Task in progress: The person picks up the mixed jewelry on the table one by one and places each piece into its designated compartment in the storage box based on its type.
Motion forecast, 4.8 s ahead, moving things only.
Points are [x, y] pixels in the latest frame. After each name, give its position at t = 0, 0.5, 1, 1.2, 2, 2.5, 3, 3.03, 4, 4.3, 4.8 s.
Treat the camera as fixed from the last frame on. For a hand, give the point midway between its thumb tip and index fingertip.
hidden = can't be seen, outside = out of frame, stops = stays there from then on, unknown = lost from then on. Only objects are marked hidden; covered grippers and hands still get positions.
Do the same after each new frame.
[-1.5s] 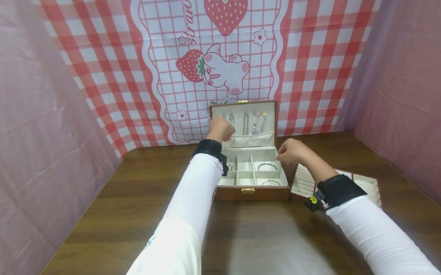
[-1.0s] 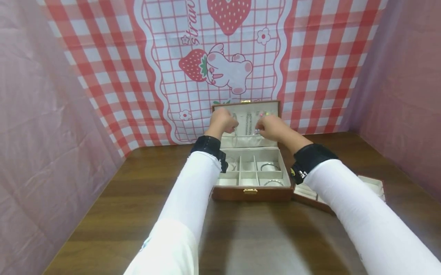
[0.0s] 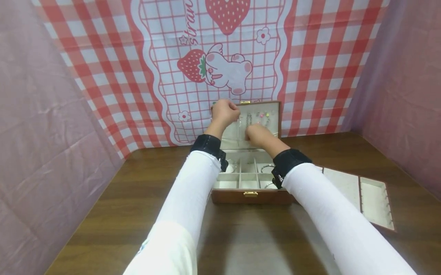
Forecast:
left hand: [240, 113] [239, 107] [236, 129] [235, 133] [235, 138] [234, 134] [219, 152] [218, 153] [192, 167] [187, 167] [179, 167]
right hand: [256, 140] [255, 141] [256, 140] [256, 139] [254, 137] [257, 137] [259, 157] [258, 158] [226, 186] [204, 192] [189, 180]

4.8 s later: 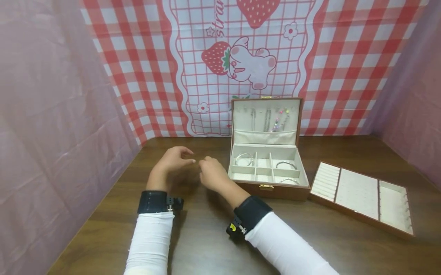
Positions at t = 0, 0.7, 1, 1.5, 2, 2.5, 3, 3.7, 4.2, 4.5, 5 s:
pearl stud earring: hidden hidden hidden hidden hidden [261, 170] [304, 162] [346, 160] [360, 168] [361, 182] [359, 191]
left hand: [198, 157] [196, 157] [193, 156] [198, 155] [203, 153] [211, 151] [230, 148] [304, 172] [333, 195] [333, 194] [336, 197]
right hand: [207, 171] [205, 175] [205, 178] [214, 181] [230, 182] [262, 172] [306, 163] [344, 160] [358, 170] [357, 183] [358, 191]

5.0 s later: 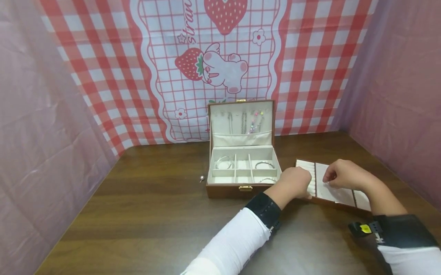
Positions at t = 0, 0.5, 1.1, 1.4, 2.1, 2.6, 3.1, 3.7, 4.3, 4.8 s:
left hand: [310, 192] [309, 191] [308, 191] [308, 190] [289, 166] [239, 158] [195, 145] [175, 149] [168, 149] [171, 149]
right hand: [328, 184] [327, 186] [326, 178] [316, 170] [297, 151] [268, 158] [237, 163] [198, 182] [191, 184] [195, 181]

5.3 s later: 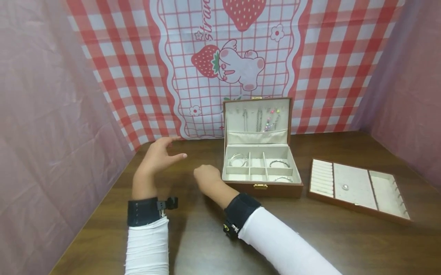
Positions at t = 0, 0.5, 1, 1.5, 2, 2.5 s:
left hand: [188, 146] [197, 148] [210, 150] [270, 167] [325, 182] [337, 198]
right hand: [206, 178] [221, 180] [253, 168] [315, 156] [359, 160] [362, 171]

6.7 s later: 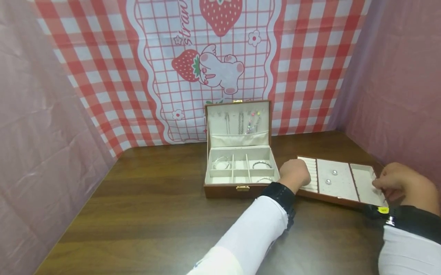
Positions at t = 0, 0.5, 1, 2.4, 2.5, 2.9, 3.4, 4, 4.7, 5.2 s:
brown jewelry tray with cream lining: [336, 181] [342, 169] [338, 163] [322, 154] [319, 153] [310, 147] [295, 143] [275, 139] [254, 136] [244, 141]
left hand: [306, 174] [304, 165] [299, 154] [280, 147] [278, 146] [268, 142] [255, 139] [235, 137] [217, 135] [210, 141]

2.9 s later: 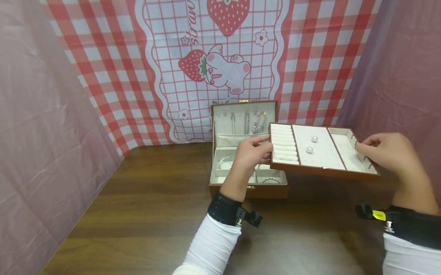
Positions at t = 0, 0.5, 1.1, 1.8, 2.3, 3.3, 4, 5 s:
brown jewelry tray with cream lining: [317, 148] [302, 144] [281, 140] [260, 136] [250, 141] [246, 159] [247, 164] [247, 167]
left hand: [275, 143] [261, 140] [242, 137] [223, 135] [216, 141] [218, 159] [217, 163] [218, 168]
right hand: [361, 149] [347, 144] [323, 139] [303, 132] [291, 138] [282, 158] [282, 164] [283, 163]

